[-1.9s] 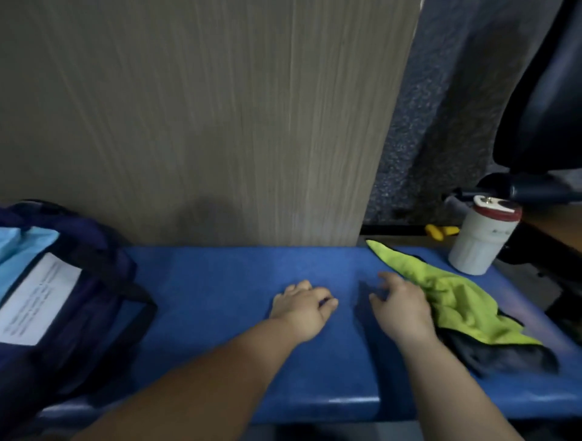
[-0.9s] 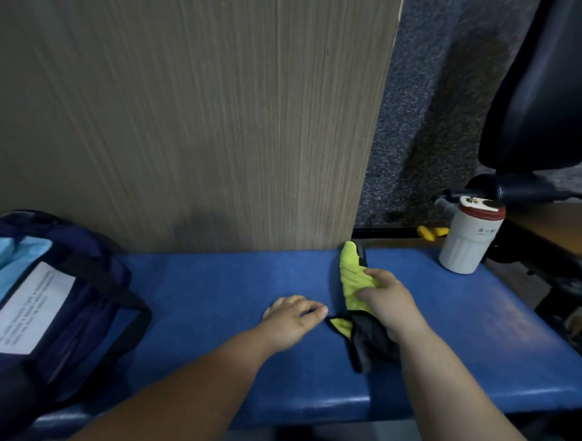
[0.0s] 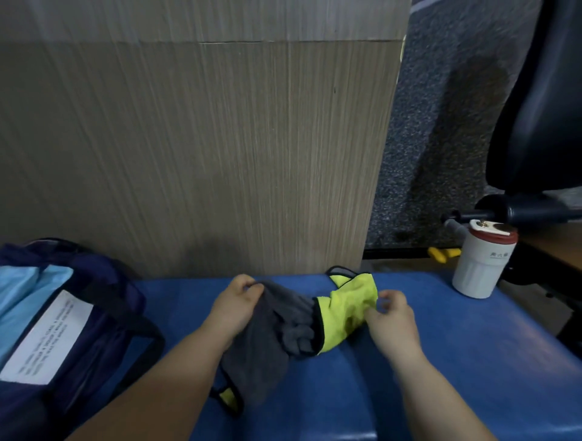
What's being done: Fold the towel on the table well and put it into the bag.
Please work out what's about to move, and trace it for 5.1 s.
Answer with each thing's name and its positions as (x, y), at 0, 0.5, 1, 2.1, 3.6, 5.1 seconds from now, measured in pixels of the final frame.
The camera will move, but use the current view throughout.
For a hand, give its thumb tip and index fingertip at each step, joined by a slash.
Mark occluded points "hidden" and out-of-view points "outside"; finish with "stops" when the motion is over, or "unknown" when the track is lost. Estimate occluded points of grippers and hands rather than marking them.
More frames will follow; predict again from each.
yellow-green and gray towel: (298, 327) (301, 326) (296, 328) (294, 329) (327, 339) (357, 367)
left hand: (261, 283)/(261, 290) (290, 390)/(280, 331) (228, 313)/(238, 304) (243, 317)/(219, 318) (308, 341)/(307, 294) (321, 350)/(344, 323)
right hand: (366, 309)/(376, 297) (331, 329)/(326, 318) (359, 319)/(372, 329) (377, 285)/(375, 294) (332, 315)/(356, 327) (408, 284)/(375, 283)

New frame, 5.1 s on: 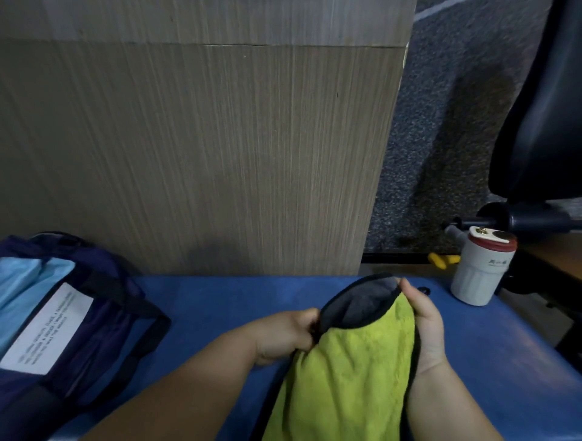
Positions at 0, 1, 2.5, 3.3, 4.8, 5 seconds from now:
yellow-green and gray towel: (350, 368) (296, 303) (259, 344) (251, 347) (271, 368) (271, 368)
left hand: (316, 351)/(340, 325) (225, 249)/(229, 237) (197, 331)/(188, 328) (175, 364)/(173, 346) (208, 296)/(207, 294) (201, 295)/(203, 298)
right hand: (402, 287)/(371, 286) (383, 234)/(388, 234) (328, 318)/(346, 321) (310, 385)/(318, 361) (334, 304)/(328, 295) (340, 293)/(328, 284)

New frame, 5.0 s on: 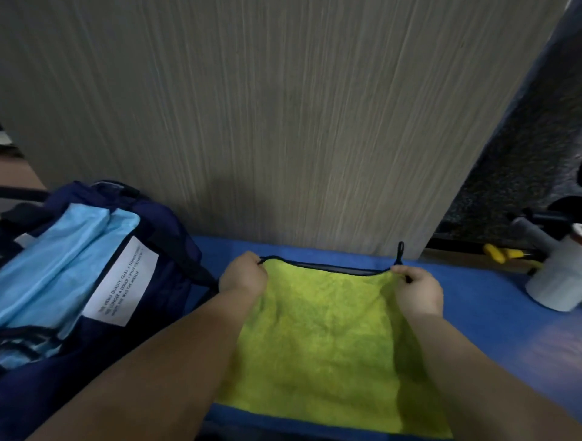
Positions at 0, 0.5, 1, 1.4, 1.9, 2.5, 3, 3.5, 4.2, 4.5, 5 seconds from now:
yellow-green and gray towel: (327, 344) (326, 339) (326, 336) (327, 335) (336, 338) (335, 333) (326, 295) (328, 285) (338, 299) (329, 308) (320, 305)
left hand: (257, 262)/(258, 265) (264, 271)/(249, 260) (261, 302)/(242, 308) (260, 311)/(246, 297) (238, 339)/(273, 317) (272, 310)/(283, 310) (247, 270)/(242, 282) (247, 265)/(247, 271) (276, 285)/(263, 295) (273, 286)/(267, 306) (278, 275)/(278, 295)
right hand: (405, 278)/(392, 267) (390, 290)/(404, 272) (412, 335)/(418, 326) (410, 350)/(411, 327) (442, 382)/(408, 338) (399, 343)/(408, 337) (405, 289)/(409, 293) (404, 288)/(404, 268) (416, 305)/(416, 310) (380, 294)/(383, 278) (345, 317)/(330, 304)

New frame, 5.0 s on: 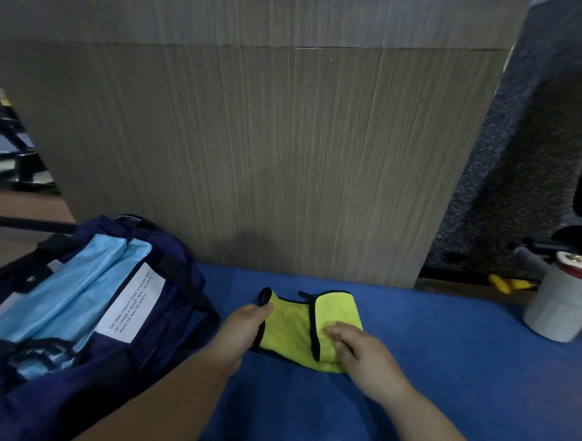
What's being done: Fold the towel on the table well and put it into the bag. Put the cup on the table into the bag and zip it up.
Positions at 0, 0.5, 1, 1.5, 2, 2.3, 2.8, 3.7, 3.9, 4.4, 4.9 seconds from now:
yellow-green and gray towel: (311, 329) (334, 336) (338, 346) (294, 335) (119, 256) (67, 271) (59, 272) (71, 274) (80, 277) (192, 296) (289, 321)
navy duffel bag: (89, 323) (89, 323) (89, 323) (89, 323) (89, 323) (89, 323) (116, 328) (106, 325) (109, 326) (208, 322) (285, 336)
left hand: (272, 300)/(272, 319) (342, 321)/(337, 333) (336, 352)/(330, 321) (284, 308)/(273, 308) (107, 235)/(97, 234) (66, 252)/(58, 227) (98, 268)/(102, 242) (112, 279)/(121, 253) (128, 290)/(134, 260) (223, 323)/(239, 282) (314, 318)/(331, 295)
right hand: (334, 342)/(321, 328) (363, 320)/(365, 318) (348, 341)/(355, 341) (308, 346)/(319, 325) (144, 271)/(162, 255) (82, 275)/(94, 262) (159, 257)/(176, 252) (178, 261)/(177, 270) (191, 257)/(185, 267) (307, 290)/(312, 292) (340, 291)/(342, 303)

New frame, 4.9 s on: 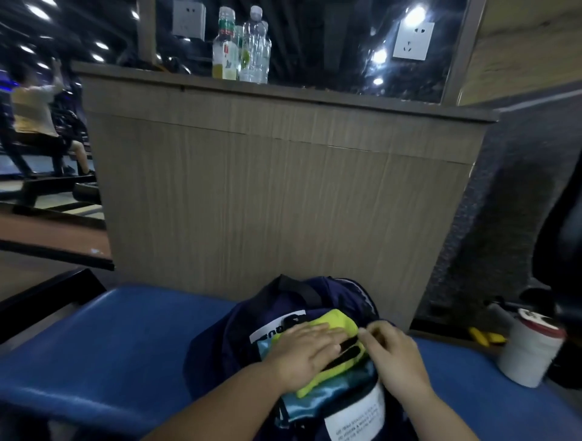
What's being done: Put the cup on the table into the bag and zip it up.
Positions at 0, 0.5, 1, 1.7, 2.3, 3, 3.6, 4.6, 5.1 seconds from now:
yellow-green and gray towel: (326, 347) (305, 356) (308, 354) (315, 354) (322, 342) stops
navy duffel bag: (305, 368) (303, 369) (308, 363) (313, 364) (308, 372) (301, 375) (313, 366) (275, 340) (275, 340)
left hand: (344, 345)/(350, 331) (250, 338)/(234, 323) (237, 287)/(242, 296) (259, 310)/(259, 304) (297, 358)/(300, 306) (316, 405)/(319, 325) (330, 337)/(322, 314) (499, 357)/(485, 365) (537, 357)/(513, 345)
right hand: (359, 327)/(360, 337) (293, 322)/(312, 324) (305, 330)/(318, 303) (331, 316)/(351, 288) (355, 310)/(363, 318) (351, 327)/(358, 341) (370, 335)/(373, 351) (511, 374)/(536, 377) (517, 365)/(548, 356)

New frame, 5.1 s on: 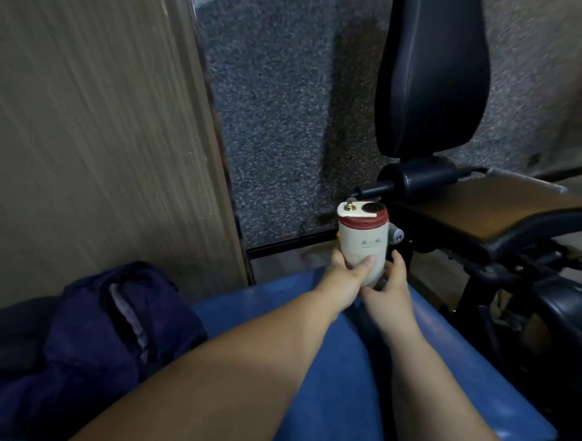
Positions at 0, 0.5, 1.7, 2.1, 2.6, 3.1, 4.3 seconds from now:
navy duffel bag: (86, 355) (86, 355) (86, 355) (72, 403) (61, 396) (64, 395) (79, 417)
white cup with red lid: (364, 244) (336, 270) (14, 382) (2, 385) (68, 428) (132, 386) outside
left hand: (372, 257)/(353, 249) (351, 297)/(320, 276) (20, 362)/(80, 330) (41, 353)/(62, 342) (121, 419)/(109, 373) (162, 343)/(122, 341) (70, 366)/(82, 326)
right hand: (350, 282)/(386, 248) (325, 316)/(329, 297) (105, 357)/(99, 349) (165, 316)/(162, 338) (189, 277)/(189, 297) (170, 309)/(162, 331) (85, 420)/(124, 368)

